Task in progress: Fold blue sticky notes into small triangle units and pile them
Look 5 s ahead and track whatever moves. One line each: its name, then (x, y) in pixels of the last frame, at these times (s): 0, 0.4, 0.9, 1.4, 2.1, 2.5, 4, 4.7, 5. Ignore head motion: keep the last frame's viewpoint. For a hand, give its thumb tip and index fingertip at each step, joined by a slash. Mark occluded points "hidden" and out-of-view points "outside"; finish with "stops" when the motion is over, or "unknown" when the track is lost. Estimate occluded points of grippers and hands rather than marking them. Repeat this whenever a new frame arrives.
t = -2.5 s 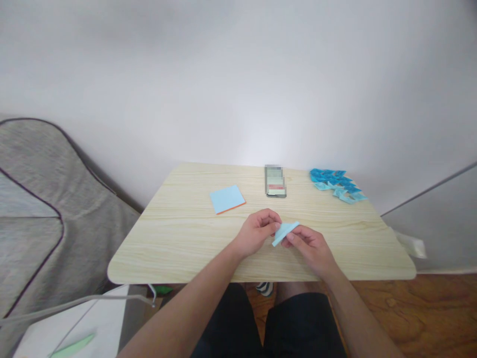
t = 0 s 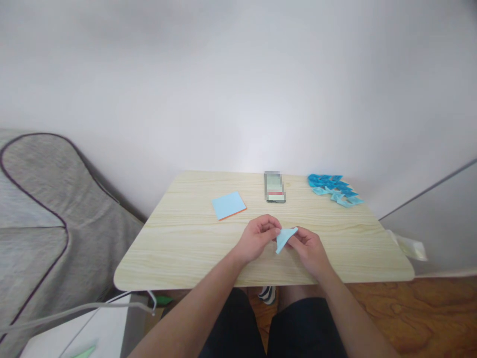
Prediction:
light blue folded sticky note: (285, 238) (288, 237) (293, 246) (289, 249) (288, 244) (289, 242) (289, 239) (292, 237) (294, 246)
left hand: (284, 232)/(281, 231) (283, 231)/(286, 227) (290, 238)/(293, 235) (288, 239)/(287, 237) (288, 234)/(284, 235) (286, 233)/(284, 228) (281, 240)/(283, 239) (284, 238)/(286, 243) (287, 244)/(287, 249)
right hand: (284, 236)/(282, 239) (286, 234)/(283, 240) (291, 243)/(288, 241) (290, 249)/(288, 240) (290, 245)/(292, 232) (294, 243)/(293, 237) (291, 249)/(293, 237) (291, 250)/(297, 237) (293, 239)/(290, 234)

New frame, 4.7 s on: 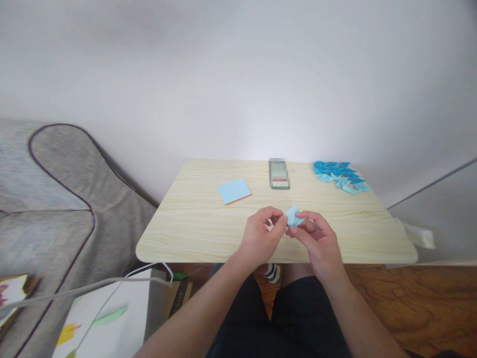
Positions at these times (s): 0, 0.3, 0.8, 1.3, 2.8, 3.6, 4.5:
light blue folded sticky note: (294, 218) (295, 226) (291, 230) (289, 232) (278, 205) (280, 196) (279, 199)
left hand: (286, 218)/(287, 223) (289, 223)/(289, 228) (286, 221)/(285, 228) (286, 224)/(286, 229) (274, 197)/(275, 202) (278, 196)/(274, 190) (277, 197)/(276, 199)
right hand: (292, 229)/(298, 218) (294, 219)/(292, 215) (290, 221)/(288, 223) (290, 224)/(289, 227) (277, 197)/(278, 201) (285, 197)/(285, 200) (280, 201)/(281, 197)

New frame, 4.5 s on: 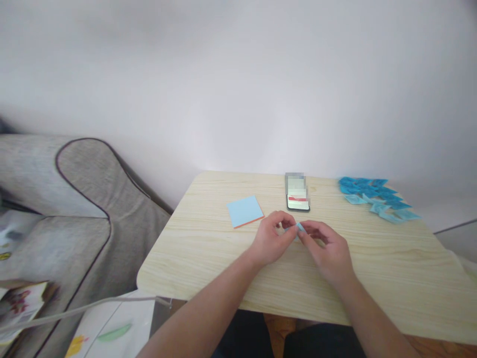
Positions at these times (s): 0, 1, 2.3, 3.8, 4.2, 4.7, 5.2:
light blue folded sticky note: (300, 229) (301, 235) (319, 271) (324, 275) (317, 268) (315, 266) (314, 272)
left hand: (297, 227)/(296, 228) (303, 232)/(300, 234) (311, 269)/(316, 273) (316, 277)/(310, 278) (312, 273)/(307, 273) (307, 269)/(304, 269) (310, 274)/(307, 265)
right hand: (301, 232)/(301, 226) (308, 235)/(307, 231) (324, 276)/(324, 270) (314, 284)/(311, 287) (314, 283)/(312, 292) (314, 286)/(309, 290) (314, 287)/(318, 300)

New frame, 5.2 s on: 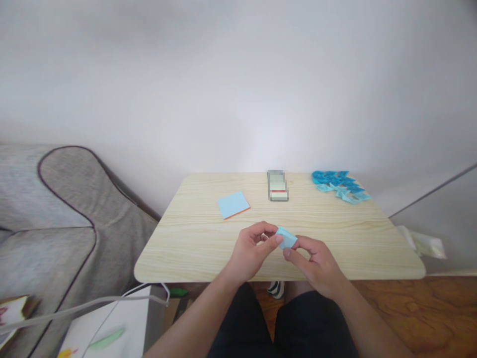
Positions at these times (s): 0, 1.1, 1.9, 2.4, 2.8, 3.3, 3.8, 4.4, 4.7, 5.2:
left hand: (282, 239)/(281, 235) (280, 235)/(280, 239) (279, 236)/(281, 238) (279, 241)/(282, 238) (278, 240)/(281, 238) (276, 249)/(280, 247) (277, 249)/(278, 250) (275, 243)/(273, 246) (274, 242)/(271, 246) (274, 244)/(279, 239)
right hand: (286, 249)/(291, 260) (294, 242)/(293, 248) (296, 240)/(295, 234) (297, 241)/(292, 239) (295, 244)/(291, 238) (291, 250)/(283, 245) (288, 251)/(285, 247) (288, 241)/(290, 246) stops

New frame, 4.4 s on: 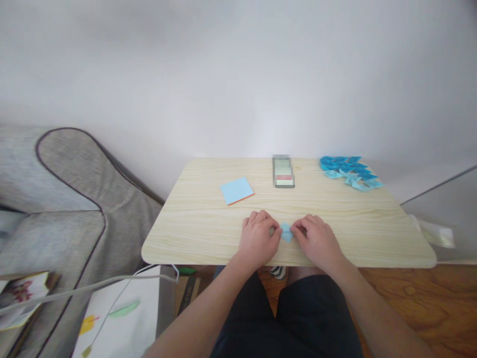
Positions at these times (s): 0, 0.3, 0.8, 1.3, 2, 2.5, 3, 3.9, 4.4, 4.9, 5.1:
light blue folded sticky note: (286, 232) (285, 232) (285, 232) (286, 234) (285, 233) (286, 232) (297, 218) (290, 227) stops
left hand: (280, 229)/(277, 232) (278, 228)/(275, 232) (278, 230)/(284, 225) (279, 229)/(286, 226) (280, 230)/(285, 225) (280, 231)/(288, 225) (292, 218)/(289, 217) (285, 229)/(284, 230) stops
right hand: (293, 227)/(295, 232) (293, 226)/(296, 232) (292, 227)/(295, 232) (292, 228)/(296, 232) (293, 229)/(295, 230) (297, 229)/(296, 228) (299, 224)/(299, 219) (298, 232)/(298, 232) stops

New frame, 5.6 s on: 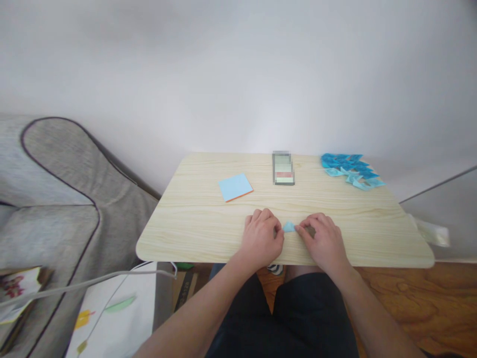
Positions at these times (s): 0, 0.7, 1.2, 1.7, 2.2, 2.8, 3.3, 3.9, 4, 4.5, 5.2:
light blue folded sticky note: (288, 228) (292, 227) (292, 227) (292, 229) (288, 230) (289, 236) (290, 255) (297, 223) (295, 218) (291, 223) (303, 237)
left hand: (281, 231)/(279, 234) (284, 228)/(282, 230) (287, 226)/(292, 223) (288, 230)/(293, 225) (287, 234)/(287, 228) (285, 235)/(288, 235) (282, 264)/(289, 258) (282, 223)/(283, 225) (286, 222)/(286, 217) (285, 229)/(292, 226) (292, 240)/(300, 231)
right hand: (298, 226)/(302, 229) (302, 228)/(302, 229) (301, 225)/(302, 229) (302, 227)/(302, 227) (291, 228)/(290, 227) (291, 233)/(288, 230) (301, 265)/(292, 251) (297, 225)/(296, 226) (297, 222)/(295, 220) (305, 223)/(299, 215) (302, 231)/(301, 229)

